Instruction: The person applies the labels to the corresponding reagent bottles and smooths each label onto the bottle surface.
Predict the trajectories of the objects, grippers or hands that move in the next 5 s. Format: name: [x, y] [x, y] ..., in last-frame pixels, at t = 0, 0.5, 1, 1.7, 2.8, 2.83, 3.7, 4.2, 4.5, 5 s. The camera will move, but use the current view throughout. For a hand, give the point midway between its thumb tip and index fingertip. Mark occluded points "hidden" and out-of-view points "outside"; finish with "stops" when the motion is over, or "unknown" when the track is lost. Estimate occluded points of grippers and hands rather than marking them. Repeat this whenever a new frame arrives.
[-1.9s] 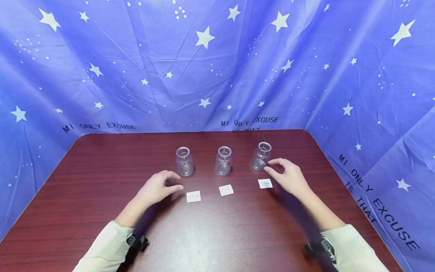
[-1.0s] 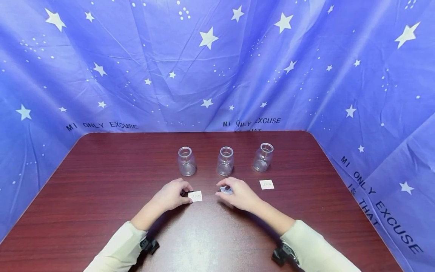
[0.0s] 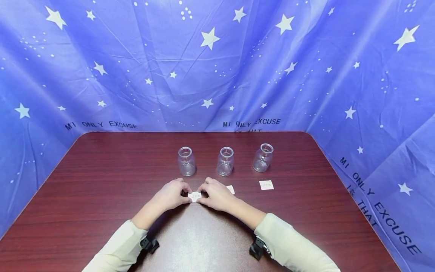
white adhesive label: [195, 196] [194, 196] [195, 190] [197, 184] [201, 187] [201, 187] [201, 187] [201, 185] stops
left hand: [193, 199] [191, 197] [190, 195] [192, 191] [203, 190] [203, 190] [203, 190] [204, 189] stops
right hand: [200, 199] [201, 198] [201, 194] [205, 187] [204, 190] [204, 191] [205, 191] [205, 190] [208, 189] [210, 187]

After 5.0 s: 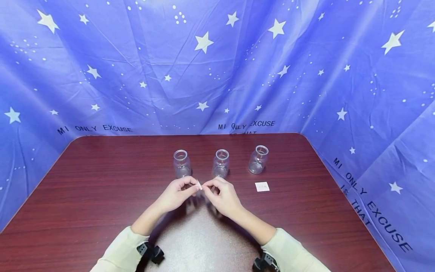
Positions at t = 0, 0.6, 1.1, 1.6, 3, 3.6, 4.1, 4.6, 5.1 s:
white adhesive label: [199, 186] [202, 185] [207, 182] [211, 180] [214, 181] [212, 183] [210, 184] [205, 186] [205, 185]
label backing paper: hidden [201, 189] [200, 187] [200, 186] [191, 197] stops
left hand: [202, 189] [201, 191] [198, 192] [196, 191] [185, 203] [187, 199] [198, 191] [207, 190] [207, 188]
right hand: [206, 189] [212, 188] [217, 185] [221, 182] [225, 183] [224, 184] [221, 187] [215, 189] [210, 190]

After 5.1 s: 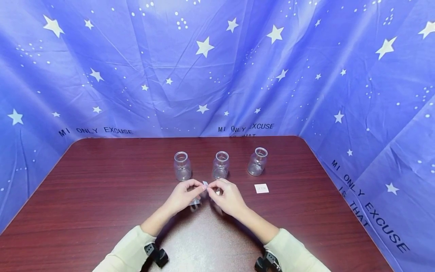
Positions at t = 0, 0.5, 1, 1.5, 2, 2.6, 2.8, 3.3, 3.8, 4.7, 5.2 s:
white adhesive label: [205, 186] [207, 185] [206, 184] [200, 183] [191, 181] [185, 179] [184, 178] [182, 176] stops
left hand: [207, 189] [205, 189] [203, 188] [197, 188] [188, 186] [183, 185] [182, 184] [180, 181] [179, 179] [177, 173] [178, 170]
right hand: [211, 191] [213, 189] [215, 186] [209, 185] [200, 183] [195, 180] [194, 178] [192, 176] stops

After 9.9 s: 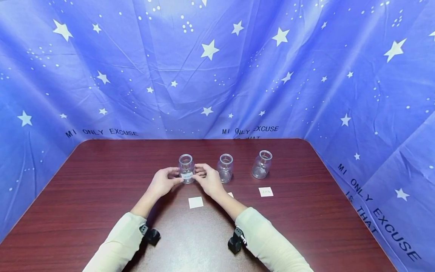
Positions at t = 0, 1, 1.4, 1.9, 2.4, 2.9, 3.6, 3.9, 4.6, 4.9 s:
left hand: [183, 175] [181, 182] [193, 188] [205, 190] [211, 191] [220, 196] [225, 203] [225, 203] [226, 200] [226, 199]
right hand: [195, 172] [198, 173] [200, 175] [208, 181] [224, 186] [234, 190] [234, 198] [234, 199] [236, 197] [236, 194]

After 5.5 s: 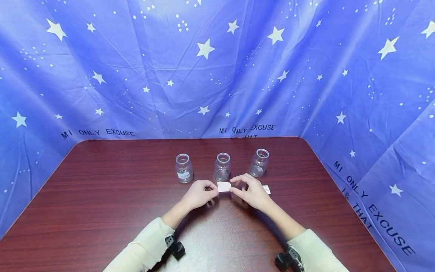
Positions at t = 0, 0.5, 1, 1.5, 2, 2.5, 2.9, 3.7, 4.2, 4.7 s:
white adhesive label: [224, 187] [222, 189] [223, 192] [224, 189] [226, 187] [232, 182] [237, 181] [232, 186] [230, 187] [225, 187]
left hand: [220, 194] [224, 196] [225, 196] [226, 193] [224, 195] [222, 196] [222, 197] [220, 205] [220, 195] [224, 188]
right hand: [233, 188] [227, 193] [226, 195] [228, 192] [235, 187] [243, 182] [248, 181] [242, 186] [239, 185] [234, 188]

